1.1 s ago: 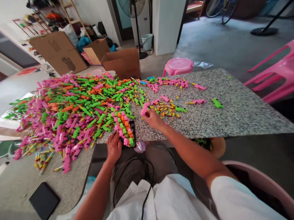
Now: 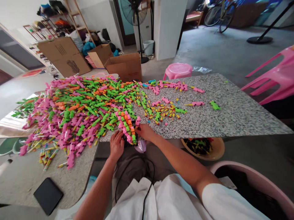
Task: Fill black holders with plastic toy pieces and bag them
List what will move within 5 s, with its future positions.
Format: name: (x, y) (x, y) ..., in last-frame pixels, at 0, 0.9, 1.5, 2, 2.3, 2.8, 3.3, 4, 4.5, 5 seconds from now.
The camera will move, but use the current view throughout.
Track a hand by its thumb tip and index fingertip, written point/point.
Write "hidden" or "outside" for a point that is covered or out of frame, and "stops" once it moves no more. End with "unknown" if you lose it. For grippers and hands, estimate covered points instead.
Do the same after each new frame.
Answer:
black grid holder with toys: (128, 129) (129, 132) (132, 133) (131, 133) (131, 134) (130, 130) (128, 133) stops
right hand: (135, 130)/(136, 131) (139, 126)/(139, 127) (133, 81)/(137, 79) (135, 87)/(136, 86) (139, 93)/(142, 91) (149, 95)/(149, 96) (150, 96)/(149, 96) (132, 123)/(133, 125) (131, 123)/(133, 124) (137, 120)/(138, 120)

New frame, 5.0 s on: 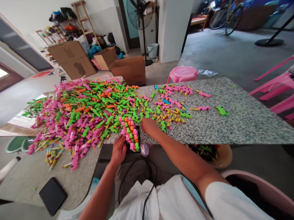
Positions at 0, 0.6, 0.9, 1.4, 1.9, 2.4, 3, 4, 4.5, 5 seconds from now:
green toy pen: hidden (146, 117) (144, 120) (136, 124) (137, 123) (142, 125) hidden hidden hidden hidden
right hand: (141, 123)/(141, 123) (148, 125)/(150, 125) (139, 128)/(140, 132) (137, 131)/(138, 132) (136, 131)/(138, 131) (139, 131)/(137, 131) (137, 132)/(139, 133) (150, 112)/(150, 110) (146, 111)/(147, 110) (144, 111)/(147, 109)

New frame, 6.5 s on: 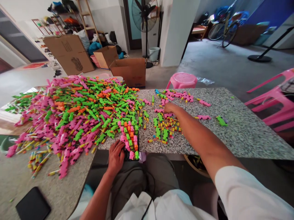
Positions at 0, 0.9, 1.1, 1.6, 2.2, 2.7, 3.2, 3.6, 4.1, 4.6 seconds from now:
pink toy pen: hidden (142, 119) (140, 122) (135, 124) hidden hidden hidden hidden hidden hidden
left hand: (122, 151)/(125, 145) (122, 150)/(125, 144) (122, 150)/(125, 144) (122, 150)/(124, 144) (129, 154)/(127, 147) (125, 168)/(127, 161) (118, 159)/(109, 146) (121, 158)/(115, 147) (125, 158)/(117, 147) (119, 162)/(113, 151)

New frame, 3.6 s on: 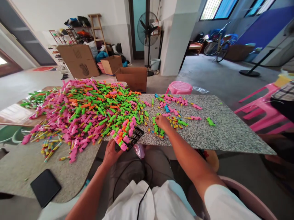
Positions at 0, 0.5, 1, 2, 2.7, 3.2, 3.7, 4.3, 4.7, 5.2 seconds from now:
green toy pen: (156, 128) (156, 128) (154, 126) (146, 126) (143, 133) (142, 138) (136, 137) hidden hidden hidden
green toy pen: hidden hidden hidden (151, 118) (151, 118) (151, 118) (151, 118) (148, 115) (145, 121) (126, 143)
left hand: (124, 148)/(118, 138) (127, 147)/(121, 138) (122, 150)/(117, 141) (126, 145)/(124, 141) (126, 145)/(124, 140) (126, 145)/(123, 139) (126, 145)/(124, 141) (126, 145)/(124, 140) (112, 150)/(109, 141) (129, 145)/(129, 136)
right hand: (156, 120)/(155, 121) (155, 124)/(155, 124) (153, 129)/(155, 125) (143, 132)/(143, 132) (138, 139)/(138, 137) (137, 142)/(135, 143) (136, 142)/(135, 141) (150, 119)/(153, 116) (147, 125)/(148, 119) (142, 134)/(140, 132)

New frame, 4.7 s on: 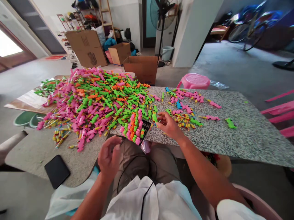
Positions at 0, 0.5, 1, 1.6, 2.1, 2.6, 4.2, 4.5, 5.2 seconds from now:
green toy pen: (155, 118) (134, 144) (126, 153) (132, 155) (131, 157) (141, 167) hidden hidden hidden
left hand: (118, 147)/(115, 137) (136, 144)/(136, 133) (135, 148)/(130, 142) (141, 152)/(141, 144) (139, 154)/(142, 148) (143, 167)/(144, 164) (129, 139)/(129, 136) stops
right hand: (156, 123)/(158, 116) (150, 132)/(148, 130) (154, 120)/(156, 119) (144, 146)/(142, 142) (144, 148)/(143, 145) (148, 165)/(147, 164) unknown

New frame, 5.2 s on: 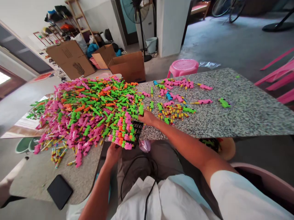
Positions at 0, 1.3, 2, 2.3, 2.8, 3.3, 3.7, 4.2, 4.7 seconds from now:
green toy pen: (141, 111) (135, 118) hidden hidden hidden hidden hidden hidden hidden
green toy pen: hidden hidden (139, 104) (140, 110) (133, 117) hidden hidden hidden hidden
pink toy pen: hidden hidden hidden hidden hidden (168, 104) (167, 103) (164, 104) (141, 140)
left hand: (123, 145)/(123, 140) (125, 145)/(123, 141) (124, 146)/(123, 140) (124, 146)/(123, 141) (124, 145)/(123, 141) (123, 145)/(122, 141) (126, 144)/(125, 141) (115, 149)/(112, 145) (143, 153)/(134, 134)
right hand: (139, 117)/(139, 116) (137, 127)/(136, 128) (137, 110)/(139, 113) (135, 119)/(136, 121) (134, 122)/(135, 121) (141, 116)/(142, 117) (174, 103)/(171, 103) (167, 105)/(169, 105) (146, 141)/(144, 135)

